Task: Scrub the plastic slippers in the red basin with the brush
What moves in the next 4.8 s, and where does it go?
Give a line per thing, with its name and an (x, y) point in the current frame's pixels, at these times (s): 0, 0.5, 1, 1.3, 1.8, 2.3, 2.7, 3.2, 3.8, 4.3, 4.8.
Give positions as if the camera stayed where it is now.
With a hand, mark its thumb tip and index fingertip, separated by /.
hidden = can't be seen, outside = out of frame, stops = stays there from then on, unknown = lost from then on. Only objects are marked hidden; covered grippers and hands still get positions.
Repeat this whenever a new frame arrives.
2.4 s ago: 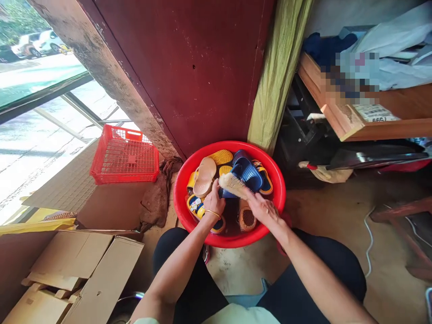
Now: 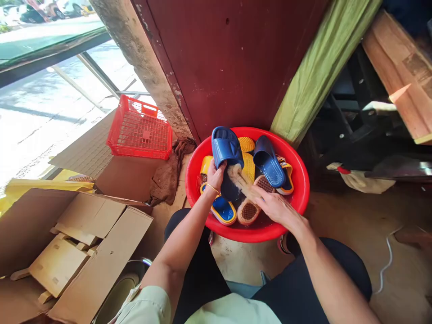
scrub brush with blue handle: (243, 183) (269, 190) (269, 190) (274, 178) (274, 172) (263, 179) (254, 178) (257, 181) (248, 183) (272, 180) (255, 191)
blue slide slipper: (227, 160) (209, 168) stops
beige sandal with brown tread: (253, 202) (249, 209) (250, 203) (252, 197) (245, 183) (248, 180) (238, 184) (246, 184) (248, 191) (238, 179) (234, 173)
left hand: (226, 161)/(223, 157) (253, 193)/(248, 176) (257, 204)/(251, 199) (257, 202)/(257, 195) (249, 192)/(245, 175) (245, 175)/(250, 181) (247, 190)/(246, 185) (249, 205)/(248, 189) (249, 209)/(248, 195) (232, 187)/(237, 181) (225, 172)/(234, 174)
right hand: (257, 198)/(252, 185) (272, 196)/(268, 186) (268, 193)/(267, 182) (274, 188)/(277, 174) (273, 181)/(277, 168) (257, 193)/(262, 179) (259, 191)/(257, 178) (266, 194)/(262, 180) (262, 196)/(255, 184) (270, 191)/(272, 176) (258, 203)/(255, 188)

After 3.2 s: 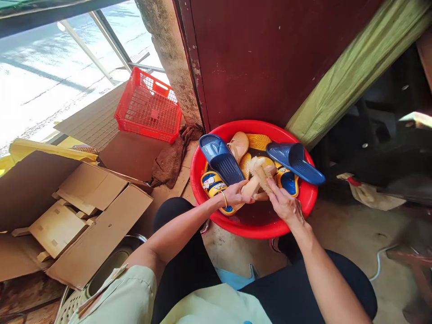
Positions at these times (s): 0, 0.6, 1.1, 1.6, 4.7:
scrub brush with blue handle: (265, 180) (255, 181) (280, 182) (262, 190) (277, 191)
beige sandal with brown tread: (255, 182) (256, 189) (249, 176) (243, 168) (278, 166)
yellow slipper with green decoration: (257, 164) (257, 164) (257, 164) (257, 164) (252, 173)
left hand: (255, 203)/(254, 187) (254, 207)/(253, 193) (241, 182)/(245, 177) (233, 166)/(241, 170) (235, 170)/(234, 163)
right hand: (272, 195)/(270, 181) (268, 197)/(263, 183) (276, 193)/(280, 178) (264, 202)/(262, 187) (276, 198)/(273, 187)

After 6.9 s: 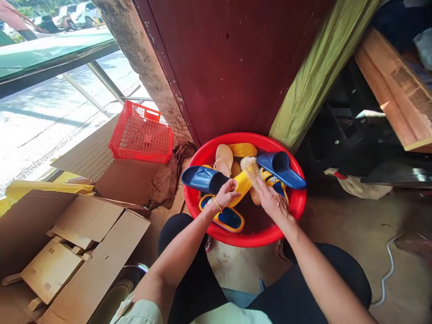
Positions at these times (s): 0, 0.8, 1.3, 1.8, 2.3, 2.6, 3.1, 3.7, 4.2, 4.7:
scrub brush with blue handle: (255, 176) (244, 183) (249, 189) (269, 185) (265, 183) (250, 213) (248, 215) (248, 217) (254, 209) (267, 219)
yellow slipper with green decoration: (240, 187) (236, 184) (251, 190) (249, 198) (240, 185) (237, 177) (239, 180) (236, 181) (242, 183) (241, 184)
left hand: (243, 197)/(237, 187) (227, 178)/(233, 181) (249, 206)/(250, 195) (246, 199)/(240, 195) (239, 184)/(236, 181) (233, 175)/(233, 175) (236, 179)/(234, 173) (232, 178)/(231, 173) (243, 185)/(239, 178) (236, 178)/(240, 179)
right hand: (260, 194)/(259, 180) (250, 202)/(246, 188) (258, 203)/(256, 188) (270, 196)/(272, 182) (263, 193)/(267, 180) (254, 217)/(247, 207) (245, 206)/(241, 198) (245, 215)/(239, 213) (252, 203)/(246, 196) (266, 223)/(259, 210)

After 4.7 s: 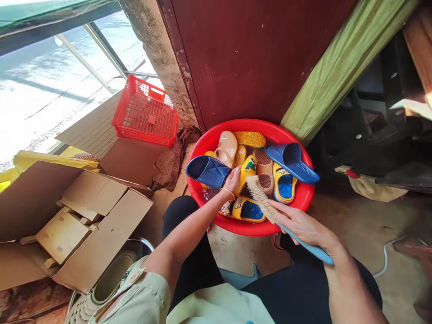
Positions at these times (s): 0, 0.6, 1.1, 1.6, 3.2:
scrub brush with blue handle: (270, 211) (270, 180) (264, 166) (243, 187) (249, 188)
yellow slipper with green decoration: (246, 173) (252, 152) (240, 151) (249, 160) (249, 160)
yellow and blue cartoon sandal: (244, 209) (244, 209) (244, 209) (244, 209) (235, 162)
left hand: (242, 166)/(246, 167) (245, 170)/(247, 160) (235, 150)/(232, 146) (226, 152)/(227, 150) (233, 156)/(236, 154)
right hand: (270, 214)/(263, 200) (267, 177)/(267, 168) (264, 170)/(264, 160) (244, 205)/(247, 184) (257, 204)/(253, 187)

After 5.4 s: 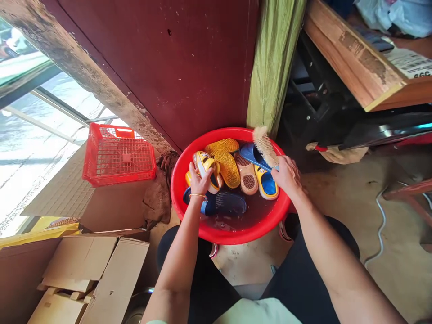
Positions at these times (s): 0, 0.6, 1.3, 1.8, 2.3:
scrub brush with blue handle: (268, 151) (255, 158) (251, 167) (250, 170) (249, 173)
blue slide slipper: (253, 155) (253, 155) (264, 169) hidden hidden
yellow and blue cartoon sandal: (208, 170) (212, 187) (216, 188) (212, 186) (205, 183)
left hand: (210, 168)/(192, 161) (211, 188)/(208, 182) (214, 188)/(209, 181) (213, 182)/(205, 172) (242, 184)/(233, 168)
right hand: (275, 167)/(275, 159) (266, 171)/(267, 165) (255, 182)/(253, 176) unknown

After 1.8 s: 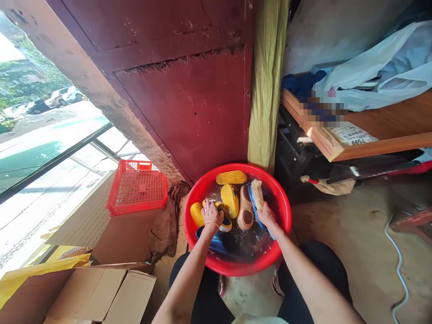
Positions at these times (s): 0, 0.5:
left hand: (221, 213)/(214, 203) (247, 214)/(238, 199)

